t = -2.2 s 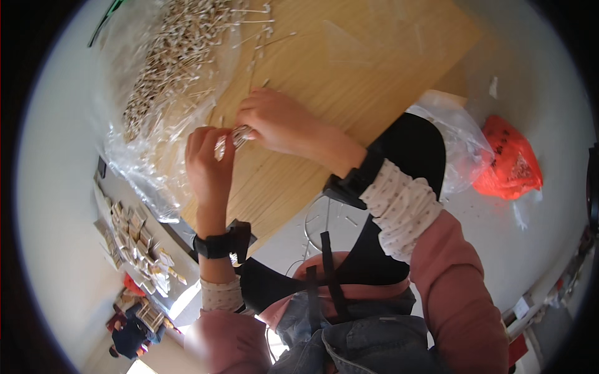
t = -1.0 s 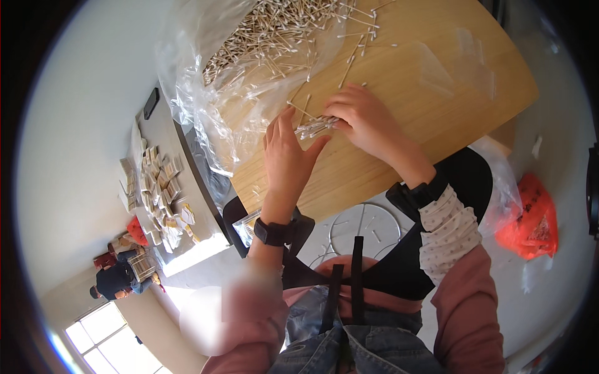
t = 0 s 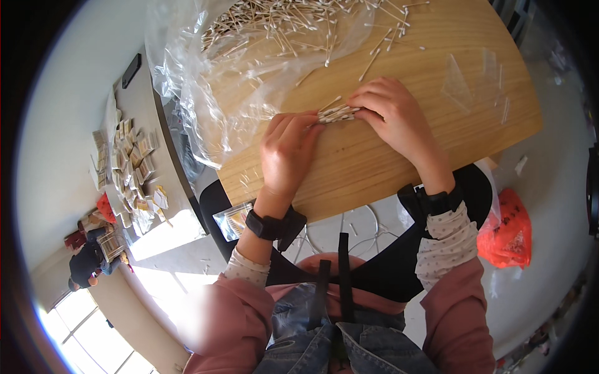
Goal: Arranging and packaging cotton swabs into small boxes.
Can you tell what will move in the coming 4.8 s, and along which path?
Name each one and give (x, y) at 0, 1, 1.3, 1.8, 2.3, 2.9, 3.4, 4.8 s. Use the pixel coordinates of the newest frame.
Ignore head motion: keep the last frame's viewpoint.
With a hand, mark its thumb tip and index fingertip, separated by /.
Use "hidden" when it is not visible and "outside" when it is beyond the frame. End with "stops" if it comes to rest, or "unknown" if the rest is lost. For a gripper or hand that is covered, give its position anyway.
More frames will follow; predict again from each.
bunch of cotton swabs: (336, 113) (324, 156) (336, 126) (346, 110) (336, 104) (330, 112) stops
left hand: (319, 126)/(315, 121) (300, 166)/(297, 165) (322, 147)/(312, 128) (362, 129)/(322, 82) (367, 137)/(325, 86) (316, 148)/(298, 134) (311, 142)/(302, 141) (316, 140)/(310, 134)
right hand: (358, 112)/(355, 104) (375, 101)/(373, 96) (362, 116)/(349, 102) (374, 106)/(366, 88) (376, 103)/(369, 84) (365, 109)/(358, 103) (363, 98)/(366, 98) (354, 133)/(358, 131)

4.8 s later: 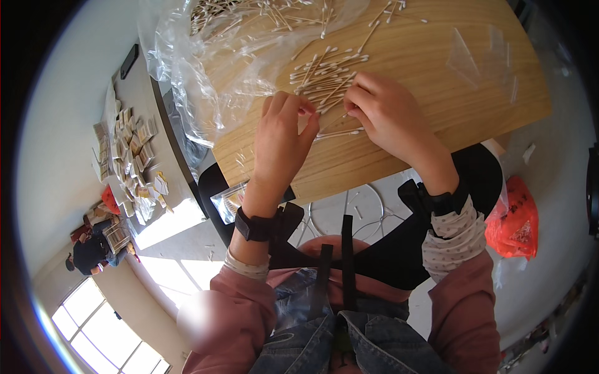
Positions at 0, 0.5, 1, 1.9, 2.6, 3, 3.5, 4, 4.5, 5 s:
bunch of cotton swabs: (325, 82) (325, 83) (325, 83) (328, 79) (330, 83) (328, 86) (326, 88) (325, 87) (325, 100) (334, 108)
single cotton swab: hidden (309, 118) (367, 184) hidden hidden hidden hidden hidden hidden hidden
left hand: (314, 117)/(308, 110) (290, 136)/(283, 131) (352, 199)/(349, 182) (334, 120)/(327, 114) (323, 127)/(322, 117) (332, 126)/(331, 115) (307, 130)/(283, 104) (292, 95)/(275, 75) (287, 103)/(284, 80) (320, 108)/(314, 104)
right hand: (355, 108)/(358, 106) (358, 108)/(360, 108) (391, 185)/(386, 173) (384, 96)/(381, 89) (363, 145)/(368, 139) (364, 135)/(372, 124) (354, 108)/(364, 95) (359, 73)/(360, 58) (373, 83)/(351, 69) (359, 137)/(370, 122)

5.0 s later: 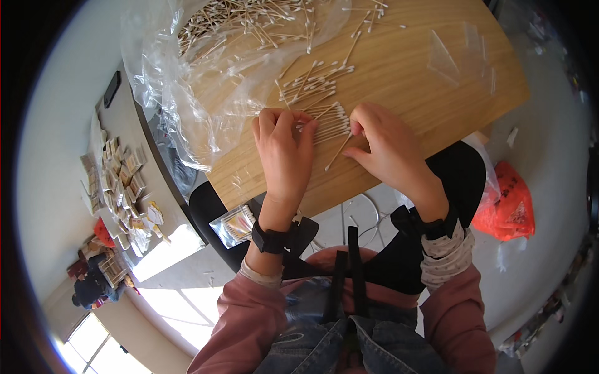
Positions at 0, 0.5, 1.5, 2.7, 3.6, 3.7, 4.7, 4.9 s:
bunch of cotton swabs: (325, 122) (324, 124) (324, 124) (321, 132) (328, 134) hidden hidden hidden
left hand: (310, 123)/(305, 120) (317, 156)/(313, 152) (302, 109)/(298, 107) (267, 132)/(275, 101) (359, 165)/(313, 114) unknown
right hand: (351, 147)/(362, 131) (363, 113)/(372, 102) (363, 101)/(365, 90) (359, 95)/(334, 88) (372, 125)/(365, 130) (370, 135)/(364, 143) (370, 135)/(358, 135) (369, 132)/(355, 133)

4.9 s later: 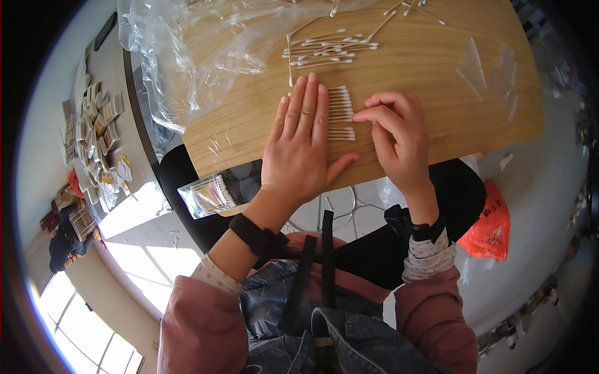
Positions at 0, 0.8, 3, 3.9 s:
right hand: (377, 121)/(363, 118) (375, 112)/(360, 106) (354, 83)/(363, 65) (323, 96)/(317, 81)

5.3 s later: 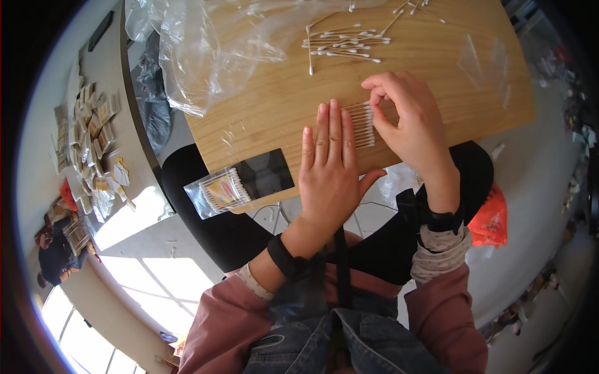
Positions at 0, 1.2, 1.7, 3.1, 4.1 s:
bunch of cotton swabs: (356, 126) (344, 131) (344, 131) (339, 132) (354, 126)
single cotton swab: (310, 50) (312, 48) (348, 108) hidden hidden
left hand: (383, 169)/(343, 112) (306, 69)/(290, 69) (320, 111)/(322, 103) (308, 123)/(314, 81) (311, 118)/(314, 76)
right hand: (377, 101)/(371, 86) (487, 190)/(490, 184) (489, 157)/(491, 140) (336, 102)/(329, 65) (375, 76)/(392, 44)

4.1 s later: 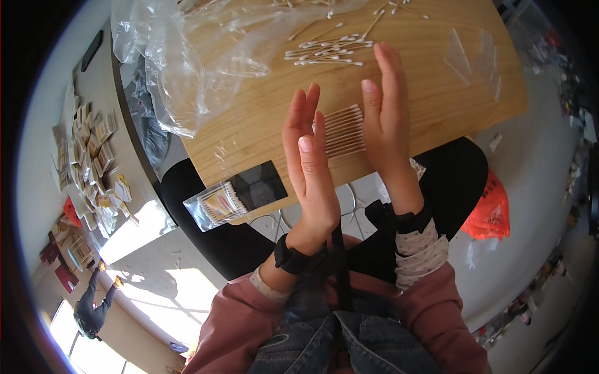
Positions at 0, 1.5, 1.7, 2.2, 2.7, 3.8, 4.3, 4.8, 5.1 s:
bunch of cotton swabs: (341, 133) (328, 141) (337, 135) (279, 166) (259, 182) hidden (242, 188) hidden hidden
small clear packet with yellow label: (215, 206) (215, 206) (215, 206) (235, 192) (237, 193) hidden (224, 199) (203, 210) (203, 210)
left hand: (293, 131)/(296, 87) (281, 137)/(289, 94) (187, 184)/(179, 146) (208, 163)/(218, 179) (207, 161)/(223, 174) (212, 162)/(224, 180) (183, 178)/(192, 181) (298, 129)/(282, 88) (323, 62)/(310, 18)
right hand: (357, 81)/(372, 47) (329, 98)/(332, 62) (340, 97)/(323, 62) (271, 134)/(247, 106) (248, 145)/(224, 118) (205, 173)/(196, 142) (292, 139)/(284, 90) (336, 60)/(327, 22) (333, 59)/(325, 22)

